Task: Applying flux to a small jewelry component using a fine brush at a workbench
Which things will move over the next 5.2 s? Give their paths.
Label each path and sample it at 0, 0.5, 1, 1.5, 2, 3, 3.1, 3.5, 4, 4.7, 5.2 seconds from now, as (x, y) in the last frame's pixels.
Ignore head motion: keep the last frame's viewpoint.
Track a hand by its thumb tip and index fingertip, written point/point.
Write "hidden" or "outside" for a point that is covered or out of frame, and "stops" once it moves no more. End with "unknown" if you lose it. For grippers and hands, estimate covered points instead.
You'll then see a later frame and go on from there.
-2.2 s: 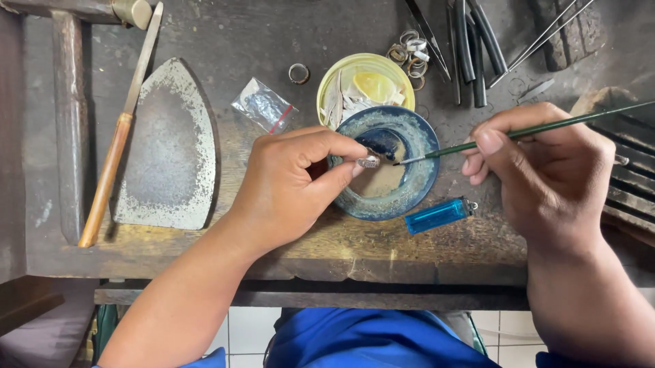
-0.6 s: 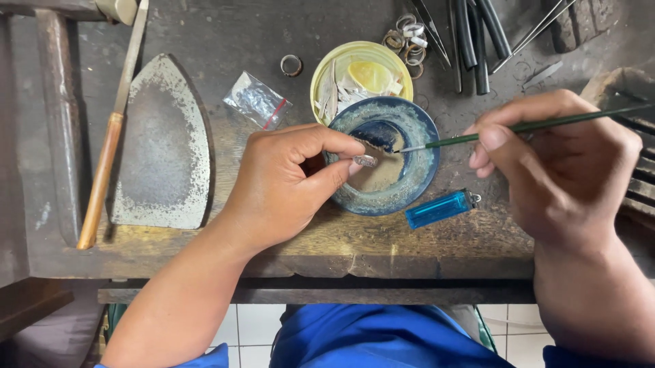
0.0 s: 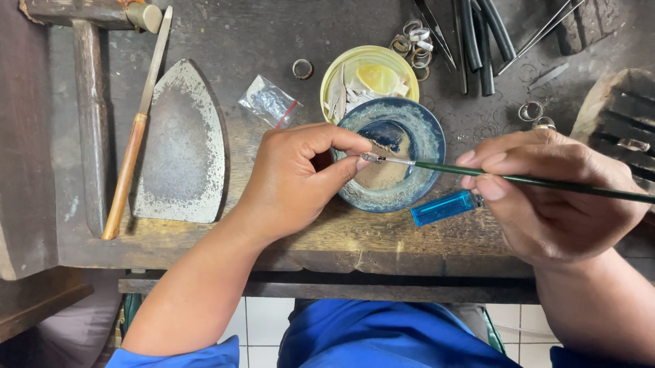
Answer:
fine green-handled paintbrush: (527, 180) (527, 187) (523, 198) (534, 151) (517, 123) (523, 142) (519, 167) (509, 186) (503, 192) (501, 197) (515, 128)
right hand: (483, 174)/(496, 169) (486, 177)/(498, 173) (481, 183)/(494, 180) (484, 159)/(487, 155) (478, 118)/(481, 129) (494, 141)/(499, 136) (495, 168)/(501, 151) (467, 183)/(479, 172) (466, 186)/(475, 173) (469, 189)/(475, 177) (469, 130)/(472, 135)

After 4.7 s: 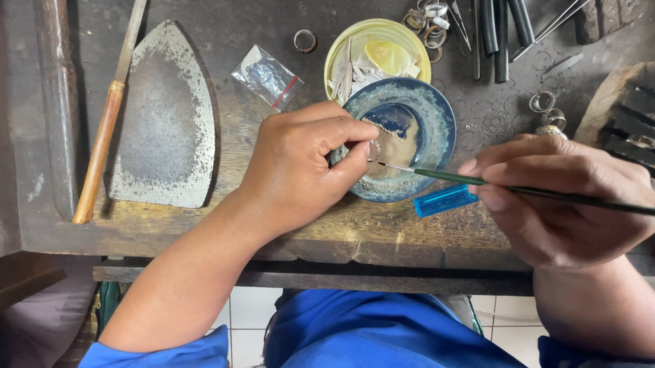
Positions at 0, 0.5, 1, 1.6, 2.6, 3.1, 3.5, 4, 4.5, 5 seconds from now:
fine green-handled paintbrush: (526, 190) (540, 117) (546, 156) (528, 178) (541, 118) (542, 171) (531, 178) (529, 185) (546, 118) (541, 119)
right hand: (490, 180)/(498, 167) (490, 116)/(491, 122) (528, 158)/(531, 142) (487, 175)/(505, 161) (492, 119)/(492, 125) (522, 171)/(535, 154) (491, 176)/(506, 160) (486, 179)/(499, 166) (495, 117)/(496, 123) (491, 116)/(494, 126)

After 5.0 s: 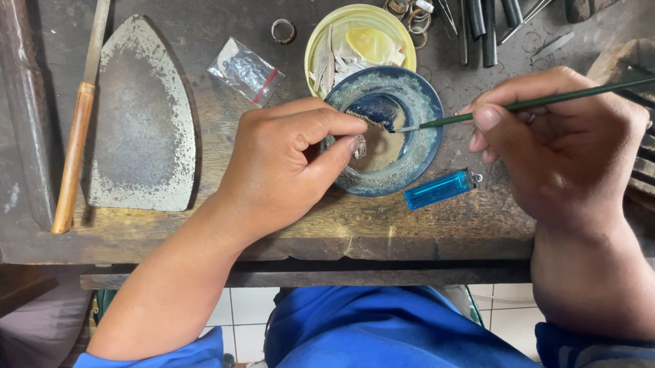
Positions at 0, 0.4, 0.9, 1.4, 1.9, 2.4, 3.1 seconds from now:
fine green-handled paintbrush: (530, 103) (535, 155) (526, 169) (525, 173) (522, 174) (538, 133) (538, 120)
right hand: (479, 102)/(482, 112) (514, 158)/(522, 136) (488, 168)/(500, 154) (483, 167)/(498, 156) (484, 168)/(500, 158) (489, 136)/(491, 137) (520, 118)/(516, 119)

